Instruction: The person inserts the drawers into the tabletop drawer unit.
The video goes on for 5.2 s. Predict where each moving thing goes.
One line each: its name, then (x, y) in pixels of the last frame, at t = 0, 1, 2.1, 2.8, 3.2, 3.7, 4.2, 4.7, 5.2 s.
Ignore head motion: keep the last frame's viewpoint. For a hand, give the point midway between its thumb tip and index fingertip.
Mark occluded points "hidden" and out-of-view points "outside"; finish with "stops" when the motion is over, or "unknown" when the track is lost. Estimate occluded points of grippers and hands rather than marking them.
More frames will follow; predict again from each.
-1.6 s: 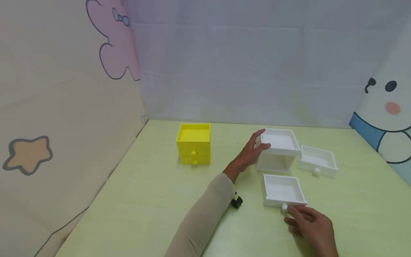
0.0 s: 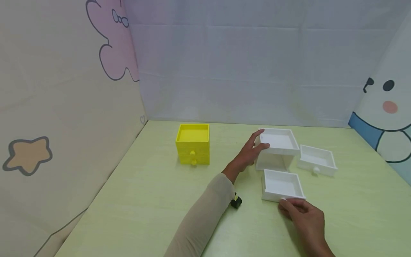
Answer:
white plastic drawer with knob: (283, 186) (282, 182) (279, 178) (277, 174) (276, 173) (276, 171) (275, 168) stops
right hand: (281, 201) (280, 198) (278, 193) (276, 188) (275, 186) (275, 184) (275, 181) (274, 179) (273, 174)

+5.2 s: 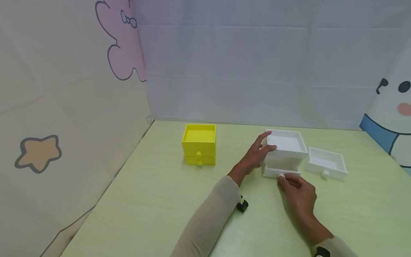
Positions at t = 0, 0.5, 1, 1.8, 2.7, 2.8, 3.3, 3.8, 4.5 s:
right hand: (281, 176) (280, 172) (280, 172) (281, 172) (309, 173) (313, 174) (329, 176) (325, 173) (324, 174)

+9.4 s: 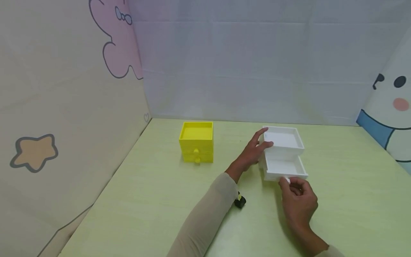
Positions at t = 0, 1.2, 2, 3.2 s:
white plastic drawer with knob: (285, 166) (284, 162) (284, 159) (282, 157)
right hand: (285, 180) (284, 173) (283, 165) (282, 160)

